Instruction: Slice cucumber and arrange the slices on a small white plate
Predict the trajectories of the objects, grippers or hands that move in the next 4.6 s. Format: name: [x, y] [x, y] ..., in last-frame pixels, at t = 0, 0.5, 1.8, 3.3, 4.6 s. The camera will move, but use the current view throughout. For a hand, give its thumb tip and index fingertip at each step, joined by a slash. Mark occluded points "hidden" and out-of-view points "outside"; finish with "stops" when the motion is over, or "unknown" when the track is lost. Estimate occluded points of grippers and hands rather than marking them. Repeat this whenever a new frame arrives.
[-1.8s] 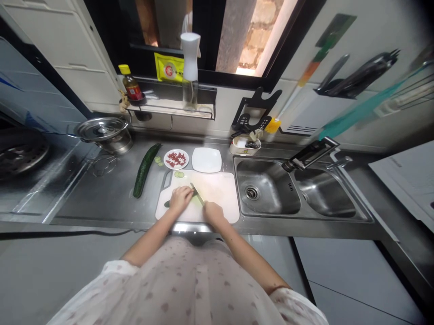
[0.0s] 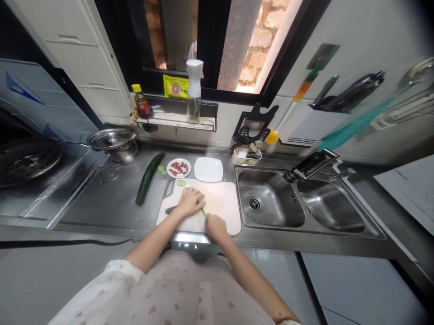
kitchen knife with black handle: [205, 214] [205, 214] [216, 210] [213, 208] [211, 205]
thin cucumber slice: hidden [201, 207] [208, 202] [182, 184] [182, 183]
left hand: [204, 202]/[204, 199] [196, 196]/[197, 194] [208, 204]/[208, 202] [183, 183]/[184, 182] [181, 185]/[184, 185]
right hand: [210, 220]/[207, 221] [212, 223]/[210, 224] [220, 215]/[219, 208] [223, 217]/[222, 210] [221, 213]/[219, 209]

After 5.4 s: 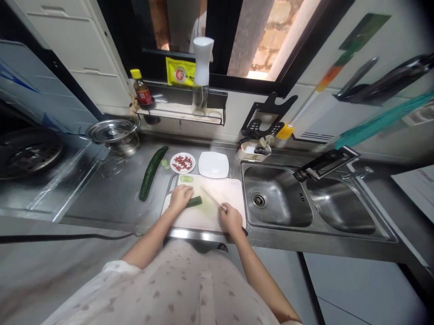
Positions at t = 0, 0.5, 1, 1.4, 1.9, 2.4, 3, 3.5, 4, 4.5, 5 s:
kitchen knife with black handle: [215, 201] [213, 195] [210, 197] [206, 198] [204, 198] [206, 205] [201, 195] [206, 205] [202, 198] [201, 197] [204, 201]
left hand: [192, 191]/[193, 189] [197, 201]/[199, 198] stops
right hand: [223, 208]/[221, 206] [218, 207]/[217, 209] [214, 206]/[213, 209] [211, 207]/[211, 209] [209, 207]/[208, 210] [214, 217]/[212, 218] [208, 208]/[207, 208] [213, 217]/[211, 217] [209, 209]/[207, 209] [208, 209]/[206, 209] [211, 214]/[209, 214]

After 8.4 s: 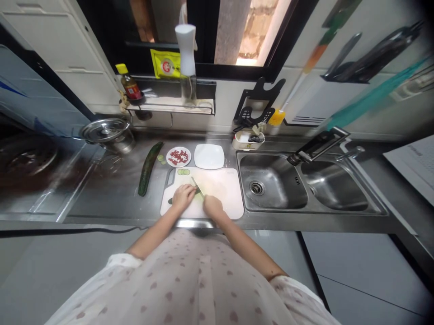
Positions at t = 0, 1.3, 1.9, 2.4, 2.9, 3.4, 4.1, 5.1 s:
kitchen knife with black handle: [199, 190] [201, 192] [206, 201] [208, 204] [212, 199] [216, 198] [218, 200] [222, 196]
thin cucumber slice: hidden hidden [204, 194] [204, 194] [204, 194] [204, 194] [210, 192] [187, 169]
left hand: [195, 190]/[196, 190] [195, 190]/[196, 190] [195, 190]/[196, 189] [195, 191]/[196, 189] [195, 190]/[196, 187] [200, 187]/[200, 181] [210, 192]/[210, 190] [186, 172]/[186, 170]
right hand: [207, 201]/[205, 201] [209, 204]/[206, 204] [214, 212]/[211, 212] [217, 215]/[215, 216] [222, 208]/[220, 208] [224, 206]/[223, 196] [225, 208]/[224, 198] [232, 207]/[231, 198]

